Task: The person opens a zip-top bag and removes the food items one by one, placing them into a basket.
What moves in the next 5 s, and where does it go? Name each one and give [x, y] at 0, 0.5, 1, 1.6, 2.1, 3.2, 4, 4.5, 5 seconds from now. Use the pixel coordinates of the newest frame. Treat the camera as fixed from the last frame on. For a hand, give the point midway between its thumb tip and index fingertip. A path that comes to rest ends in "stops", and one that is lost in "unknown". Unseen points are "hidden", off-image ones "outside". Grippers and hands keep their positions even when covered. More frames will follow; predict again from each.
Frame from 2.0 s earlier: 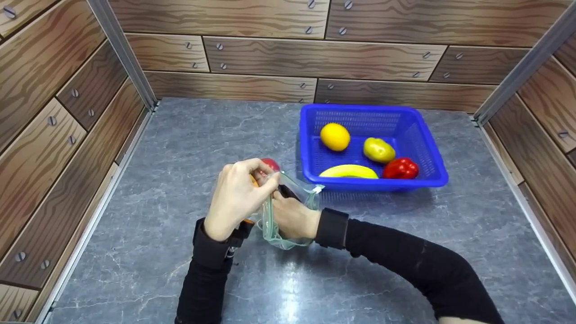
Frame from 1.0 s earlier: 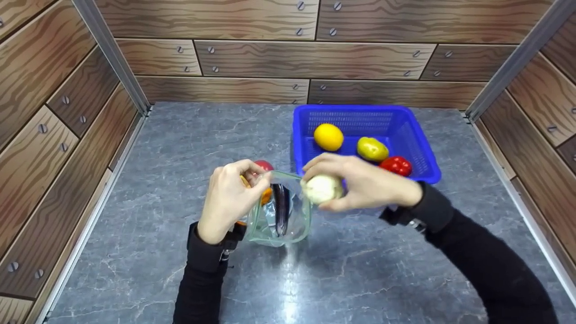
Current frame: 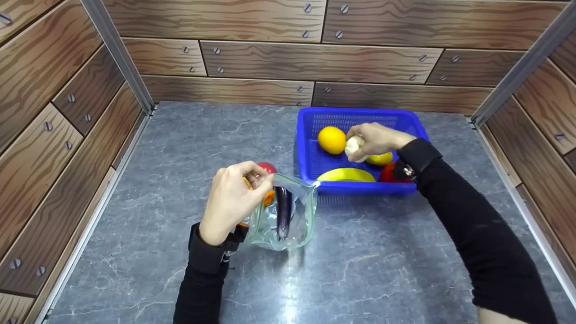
white garlic bulb: [356, 146] [355, 152] [353, 157] stops
dark purple eggplant: [284, 212] [284, 212] [284, 212] [284, 212] [284, 212] [280, 200] [275, 218] [276, 214] [286, 217]
right hand: [355, 156] [354, 159] [358, 157] [345, 169] [296, 226] [284, 231] [288, 219] [295, 221] [301, 218]

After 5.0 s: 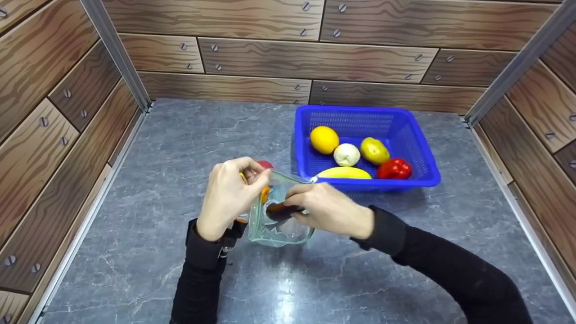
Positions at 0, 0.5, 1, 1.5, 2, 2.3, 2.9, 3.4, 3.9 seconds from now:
dark purple eggplant: [286, 210] [342, 184] [363, 149] [335, 153] stops
right hand: [299, 214] [358, 188] [375, 152] [343, 152] [346, 162] [353, 165] [334, 163] [285, 217] [270, 207]

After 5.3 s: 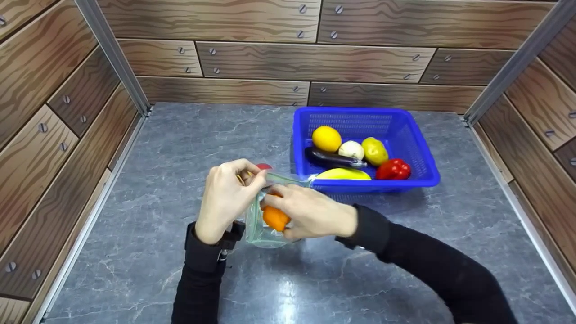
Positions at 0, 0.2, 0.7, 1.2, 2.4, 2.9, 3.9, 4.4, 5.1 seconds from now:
small orange pumpkin: [276, 217] [294, 215] [338, 158] [333, 150] [321, 163] stops
right hand: [284, 223] [299, 221] [338, 168] [338, 160] [329, 166] [332, 163] [270, 205] unknown

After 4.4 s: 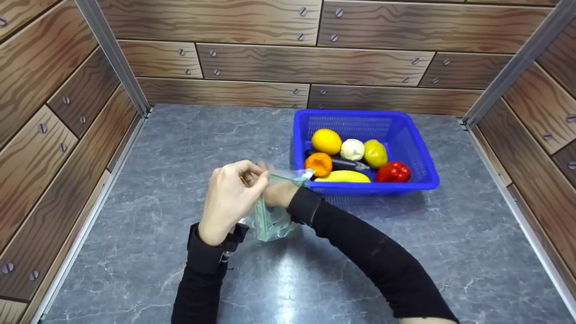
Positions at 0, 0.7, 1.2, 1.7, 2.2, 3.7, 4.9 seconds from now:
round red tomato: hidden hidden [267, 214] [276, 212] [305, 201] [371, 167] [369, 166]

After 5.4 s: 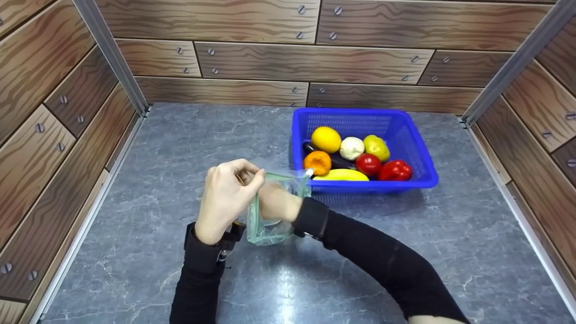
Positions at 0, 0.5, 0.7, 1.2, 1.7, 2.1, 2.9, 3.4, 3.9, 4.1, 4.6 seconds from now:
yellow pear: hidden hidden hidden hidden [265, 208] [292, 206] [383, 139] [394, 143] [392, 145] [394, 145] [397, 144]
right hand: [264, 205] [260, 204] [260, 204] [262, 211] [273, 216] [296, 217] [381, 148] [394, 150] [393, 151] [396, 151] [355, 172]

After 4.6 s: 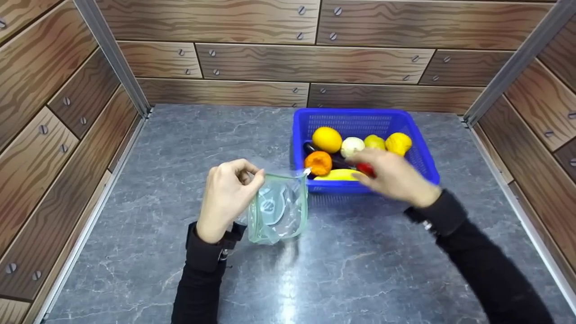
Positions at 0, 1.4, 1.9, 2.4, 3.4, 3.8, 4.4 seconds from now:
clear zip-top bag: [271, 205] [263, 206] [261, 207] [261, 205] [255, 191] [255, 190] [250, 180]
pinkish-red apple: hidden hidden hidden hidden [336, 174] [355, 151] [348, 159]
left hand: [272, 179] [279, 183] [279, 186] [278, 186] [265, 177] [264, 178] [260, 171]

